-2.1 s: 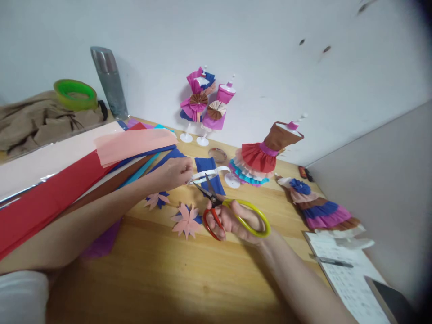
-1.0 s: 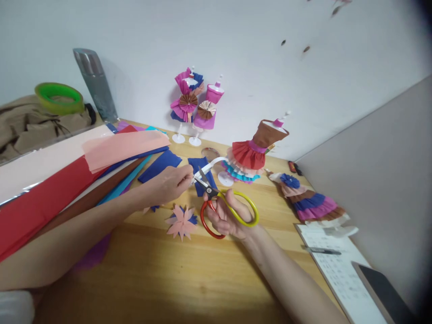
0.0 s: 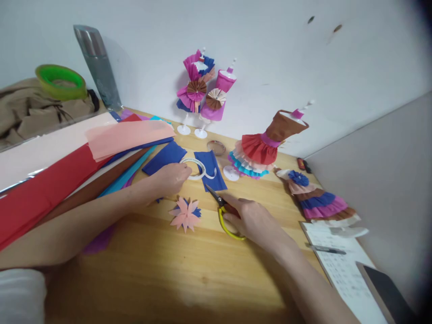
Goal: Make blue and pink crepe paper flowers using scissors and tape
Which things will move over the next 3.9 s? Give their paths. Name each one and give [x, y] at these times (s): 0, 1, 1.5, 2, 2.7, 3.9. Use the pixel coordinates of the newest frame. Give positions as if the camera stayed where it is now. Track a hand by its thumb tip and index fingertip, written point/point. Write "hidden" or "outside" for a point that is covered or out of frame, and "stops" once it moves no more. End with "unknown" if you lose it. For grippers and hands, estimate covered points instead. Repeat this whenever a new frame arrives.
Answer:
left hand: [179, 176]/[184, 180] [192, 180]/[191, 181] [197, 182]/[196, 184] [196, 184]/[196, 189] [198, 182]/[198, 185] [196, 178]/[197, 183]
right hand: [230, 214]/[218, 198] [199, 179]/[196, 180] [199, 180]/[199, 184] [199, 184]/[194, 188] [203, 182]/[200, 180] [205, 185]/[196, 183]

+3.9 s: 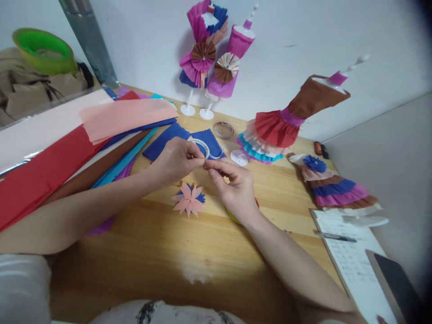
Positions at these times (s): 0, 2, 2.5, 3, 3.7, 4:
left hand: [200, 161]/[201, 166] [171, 206]/[184, 214] [176, 206]/[186, 215] [174, 206]/[184, 215] [174, 204]/[181, 203] [175, 205]/[181, 204]
right hand: [210, 169]/[200, 167] [195, 198]/[198, 208] [194, 198]/[197, 207] [195, 200]/[196, 205] [197, 203]/[193, 210] [197, 202]/[195, 211]

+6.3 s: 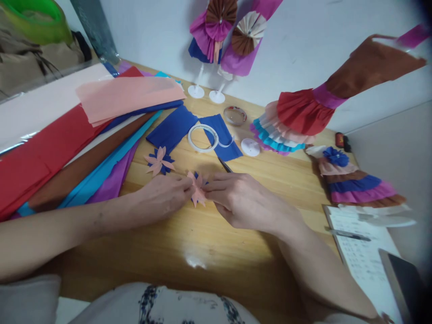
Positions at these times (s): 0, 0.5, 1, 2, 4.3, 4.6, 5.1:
larger pink and blue paper flower: [197, 189] [195, 189] [189, 191] [193, 189] hidden [136, 97] [142, 108]
smaller pink and blue paper flower: [159, 162] [159, 162] [159, 162] [159, 162] [159, 162] [154, 168] [151, 176]
left hand: [184, 194]/[190, 199] [187, 193]/[191, 198] [182, 179]/[189, 188] [173, 166]/[176, 170] unknown
right hand: [216, 197]/[210, 207] [206, 199]/[201, 206] [199, 207]/[191, 202] [213, 196]/[199, 207] [183, 163]/[180, 160] [160, 159]/[163, 163] [159, 172]/[162, 176]

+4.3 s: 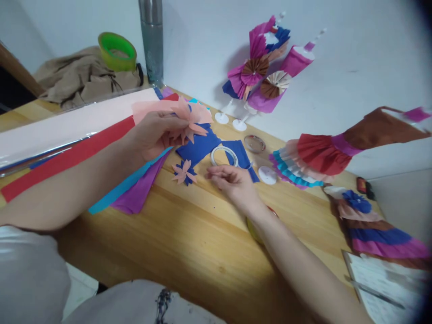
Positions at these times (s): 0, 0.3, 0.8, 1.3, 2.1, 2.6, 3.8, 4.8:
larger pink and blue paper flower: hidden [190, 120] [192, 128] [197, 151] [209, 173] [217, 188] [214, 174] [219, 183]
smaller pink and blue paper flower: [184, 173] [179, 176] [176, 182] [210, 184] [242, 168] [235, 164] [238, 173] [233, 219]
right hand: [209, 176]/[206, 174] [185, 169]/[187, 173] [183, 180]/[185, 184] [212, 180]/[216, 176] [242, 166]/[249, 156] [239, 164]/[245, 154] [239, 172]/[243, 165] [217, 186]/[219, 163]

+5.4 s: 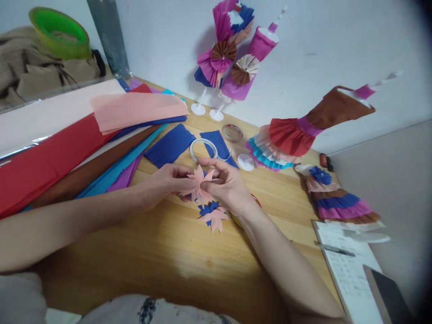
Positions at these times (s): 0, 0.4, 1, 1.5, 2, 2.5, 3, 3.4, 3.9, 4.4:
larger pink and blue paper flower: [198, 185] [194, 192] [194, 181] [195, 187] [197, 180] [195, 184] [195, 186] [195, 184] [193, 190] [199, 227]
smaller pink and blue paper flower: [213, 216] [213, 216] [213, 216] [213, 216] [213, 216] [213, 216] [213, 216] [213, 216] [211, 223] [237, 239]
left hand: [201, 186]/[196, 192] [196, 194]/[190, 203] [197, 182]/[189, 190] [199, 177]/[192, 186] [200, 187]/[195, 179] [201, 189]/[195, 187] [200, 187]/[191, 193] [196, 185]/[185, 190] [193, 191]/[187, 189] [199, 229]/[194, 231]
right hand: [199, 186]/[197, 163] [194, 193]/[191, 173] [204, 179]/[203, 164] [196, 188]/[194, 165] [197, 185]/[198, 155] [199, 183]/[197, 158] [206, 182]/[201, 163] [214, 202]/[207, 204] [210, 208]/[212, 213] [228, 209]/[227, 198]

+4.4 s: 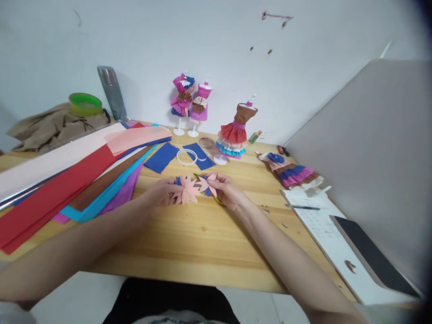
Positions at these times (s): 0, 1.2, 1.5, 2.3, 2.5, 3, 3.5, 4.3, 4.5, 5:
larger pink and blue paper flower: [187, 190] [184, 207] [184, 208] [177, 206] [179, 203] [185, 205] [188, 205] [191, 202] [193, 193] [205, 147]
smaller pink and blue paper flower: [207, 184] [181, 202] [179, 202] [169, 201] [171, 197] [178, 198] [181, 198] [189, 190] [191, 182] [209, 131]
left hand: [188, 191]/[184, 192] [192, 202]/[193, 201] [193, 206]/[193, 202] unknown
right hand: [206, 180]/[207, 179] [192, 199]/[189, 189] [191, 201]/[187, 191] [191, 211]/[183, 189] [189, 217]/[184, 188] [198, 195]/[196, 183] [188, 209]/[187, 189] [192, 200]/[189, 183] [194, 190]/[197, 177] [210, 144]/[215, 140]

